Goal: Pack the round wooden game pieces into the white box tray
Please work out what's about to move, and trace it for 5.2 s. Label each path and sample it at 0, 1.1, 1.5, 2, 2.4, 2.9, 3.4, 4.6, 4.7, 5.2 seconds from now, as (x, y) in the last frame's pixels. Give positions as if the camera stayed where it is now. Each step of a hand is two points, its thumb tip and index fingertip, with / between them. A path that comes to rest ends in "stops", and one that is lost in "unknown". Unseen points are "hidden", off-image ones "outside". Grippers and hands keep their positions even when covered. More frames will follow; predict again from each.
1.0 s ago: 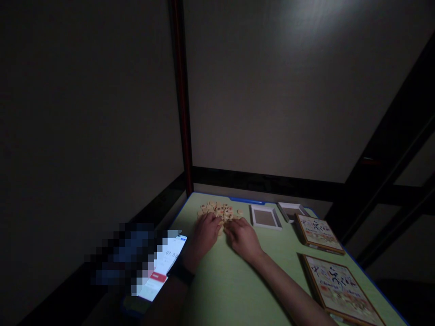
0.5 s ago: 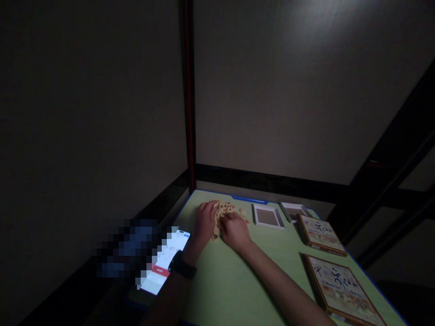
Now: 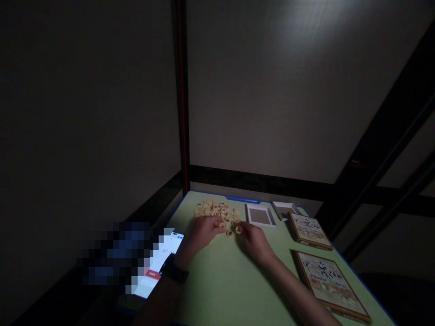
round wooden game piece: hidden hidden hidden (226, 234) (233, 244) (236, 244) (235, 240) hidden hidden hidden
round wooden game piece: hidden hidden hidden hidden (212, 229) (227, 238) hidden hidden hidden hidden
left hand: (223, 229)/(223, 225) (217, 237)/(217, 228) (207, 221)/(210, 223) (210, 231)/(210, 232) (211, 229)/(211, 228) (224, 240)/(228, 239) (217, 228)/(220, 223) (206, 240)/(211, 238) (208, 237)/(213, 235) (215, 242)/(220, 242)
right hand: (241, 229)/(234, 229) (240, 231)/(234, 228) (219, 236)/(215, 233) (229, 237)/(221, 232) (234, 244)/(229, 244) (237, 248)/(234, 244) (235, 242)/(233, 236) (216, 224)/(213, 223) (219, 224)/(215, 222) (243, 254)/(234, 248)

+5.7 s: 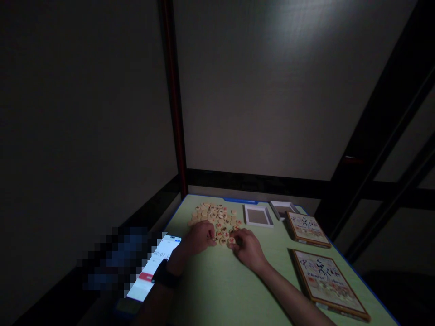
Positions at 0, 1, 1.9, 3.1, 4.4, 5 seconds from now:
round wooden game piece: hidden hidden (228, 254) (242, 239) hidden hidden
left hand: (212, 240)/(212, 238) (193, 230)/(197, 227) (207, 239)/(209, 238) (226, 252)/(225, 251) (217, 230)/(208, 238) (216, 233)/(211, 237)
right hand: (232, 245)/(230, 238) (208, 224)/(206, 223) (230, 257)/(224, 255) (246, 243)/(238, 240) (241, 230)/(235, 229) (233, 221)/(228, 213)

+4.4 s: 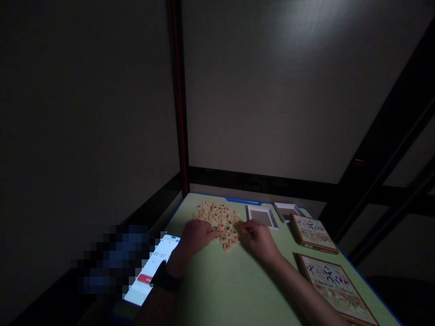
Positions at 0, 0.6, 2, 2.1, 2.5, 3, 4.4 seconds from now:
left hand: (219, 232)/(210, 239) (219, 235)/(213, 238) (191, 228)/(197, 225) (191, 229)/(197, 226) (188, 220)/(195, 215) (192, 207)/(194, 198) (221, 246)/(209, 243)
right hand: (244, 231)/(238, 231) (236, 222)/(231, 213) (244, 247)/(240, 248) (245, 247)/(241, 249) (210, 225)/(206, 226) (194, 226)/(192, 218) (241, 226)/(238, 225)

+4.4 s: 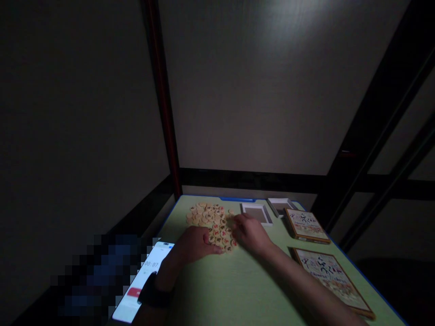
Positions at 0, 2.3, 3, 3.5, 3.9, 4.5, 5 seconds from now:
round wooden game piece: hidden hidden hidden hidden (241, 252) (248, 242) (232, 274)
round wooden game piece: hidden hidden hidden hidden hidden (205, 233) (199, 240)
left hand: (216, 248)/(204, 247) (225, 225)/(226, 219) (203, 245)/(204, 241) (204, 251)/(204, 243) (238, 258)/(237, 247) (207, 236)/(208, 239) (197, 244)/(201, 238)

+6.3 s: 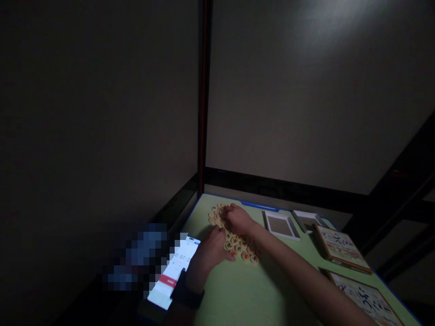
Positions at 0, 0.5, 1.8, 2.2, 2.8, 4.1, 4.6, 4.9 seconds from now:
round wooden game piece: hidden (242, 224) (234, 251) hidden hidden hidden hidden hidden
round wooden game piece: hidden hidden hidden hidden hidden (269, 266) (262, 260) (261, 253)
left hand: (232, 262)/(228, 239) (232, 264)/(228, 239) (225, 251)/(224, 239) (220, 240)/(221, 233) (212, 233)/(217, 227) stops
right hand: (227, 223)/(225, 223) (240, 222)/(238, 222) (241, 253)/(234, 248) (239, 225)/(236, 223) unknown

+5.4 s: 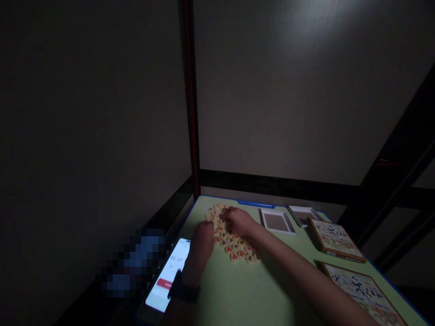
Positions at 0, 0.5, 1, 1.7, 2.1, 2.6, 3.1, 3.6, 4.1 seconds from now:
right hand: (230, 225)/(224, 222) (237, 220)/(232, 219) (240, 227)/(239, 225) (231, 226)/(232, 225) (229, 230)/(230, 224) (215, 222)/(214, 221) (215, 222)/(211, 220) (220, 259)/(214, 264) (218, 254)/(215, 256)

